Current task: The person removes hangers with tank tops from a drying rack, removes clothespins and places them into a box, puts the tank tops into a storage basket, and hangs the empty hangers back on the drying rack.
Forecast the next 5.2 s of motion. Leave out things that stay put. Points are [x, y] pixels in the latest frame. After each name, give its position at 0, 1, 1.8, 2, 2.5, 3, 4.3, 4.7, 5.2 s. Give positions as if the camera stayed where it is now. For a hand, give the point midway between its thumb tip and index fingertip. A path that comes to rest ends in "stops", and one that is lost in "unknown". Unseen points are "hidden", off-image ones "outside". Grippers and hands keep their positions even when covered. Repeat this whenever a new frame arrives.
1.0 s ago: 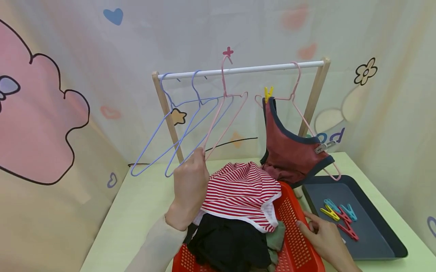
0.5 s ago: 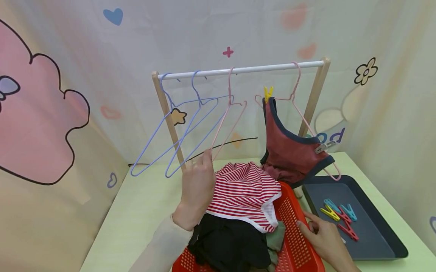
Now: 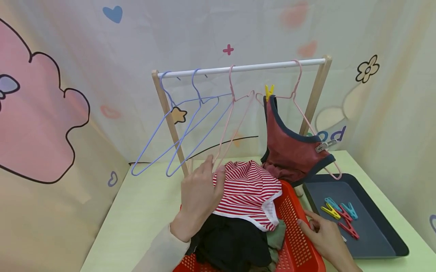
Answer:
red and white striped tank top: [244, 193] [244, 193] [244, 193] [244, 193] [244, 193] [244, 193] [234, 196] [235, 194] [237, 189]
left hand: [220, 161] [183, 197] [188, 207] [191, 208] [190, 206] stops
right hand: [296, 210] [296, 211] [297, 211] [297, 211] [295, 201] [252, 169] [234, 167] [237, 164] [246, 169]

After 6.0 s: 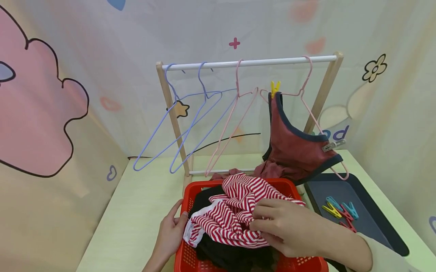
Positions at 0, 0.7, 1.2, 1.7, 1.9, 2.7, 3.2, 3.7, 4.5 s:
red and white striped tank top: [240, 213] [241, 223] [243, 227] [244, 230] [244, 233] [240, 236] [241, 233] [264, 242] [264, 242]
right hand: [255, 230] [254, 253] [240, 192] [240, 198] [240, 210] [240, 225] [260, 217] [296, 206] [300, 212]

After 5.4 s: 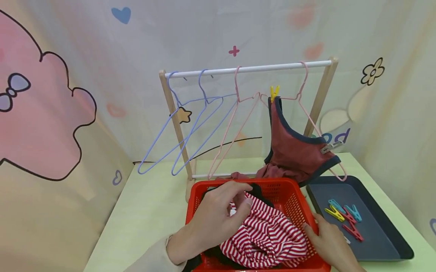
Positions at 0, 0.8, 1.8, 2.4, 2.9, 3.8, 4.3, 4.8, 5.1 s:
pink hanger: [301, 122] [301, 122] [294, 121] [279, 120] [277, 120] [268, 111] [257, 108] [244, 119] [241, 124]
maroon tank top with dark trim: [295, 153] [295, 153] [277, 147] [276, 143] [279, 146] [270, 141] [260, 143] [249, 150] [248, 153]
yellow clothespin: [274, 93] [274, 93] [272, 92] [280, 89] [300, 92] [289, 81] [284, 74] [270, 80] [276, 86]
gray clothespin: [332, 147] [332, 147] [317, 150] [272, 147] [250, 142] [245, 136] [228, 140] [204, 153] [198, 161]
left hand: [252, 193] [306, 149] [310, 142] [272, 145] [257, 146] [252, 140] [238, 143] [219, 155] [212, 161]

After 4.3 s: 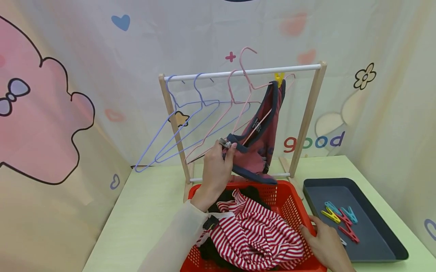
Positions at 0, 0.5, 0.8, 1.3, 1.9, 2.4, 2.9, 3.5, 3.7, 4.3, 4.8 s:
pink hanger: [253, 112] [241, 123] [238, 128] [241, 148] [247, 180] [242, 189] [240, 190] stops
maroon tank top with dark trim: [256, 146] [246, 153] [245, 156] [247, 172] [243, 189] [243, 193] stops
yellow clothespin: [279, 79] [265, 85] [272, 90] [284, 124] [290, 170] [281, 188] stops
gray clothespin: [225, 143] [202, 156] [195, 164] [184, 176] [184, 191] [187, 196] [188, 199] stops
left hand: [235, 147] [216, 158] [210, 163] [198, 181] [198, 196] [198, 201] stops
right hand: [299, 217] [299, 217] [299, 217] [299, 218] [300, 217] [300, 217] [301, 217] [302, 218] [300, 206] [279, 183] [279, 183]

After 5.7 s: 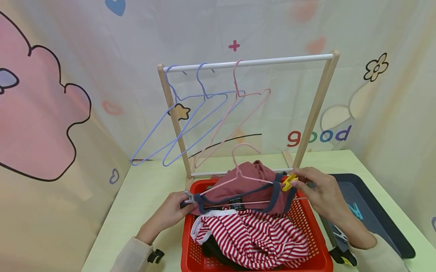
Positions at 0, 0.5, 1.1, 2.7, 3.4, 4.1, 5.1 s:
maroon tank top with dark trim: [245, 188] [246, 190] [246, 189] [246, 190] [246, 190] [232, 187] [251, 186]
yellow clothespin: [290, 183] [302, 174] [339, 175] hidden [365, 228] stops
right hand: [290, 175] [302, 170] [334, 170] unknown

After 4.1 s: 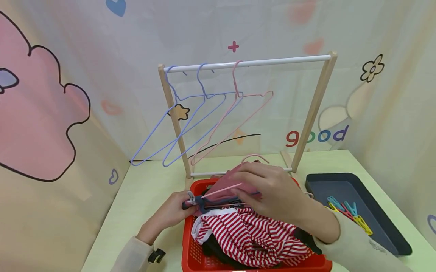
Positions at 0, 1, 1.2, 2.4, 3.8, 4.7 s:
maroon tank top with dark trim: [232, 187] [250, 185] [250, 185] [225, 189] [246, 189] [245, 189]
gray clothespin: [191, 198] [191, 196] [191, 196] [214, 165] [316, 187] [319, 196]
right hand: [232, 184] [191, 196] [192, 195] [213, 162] [310, 180] [296, 171]

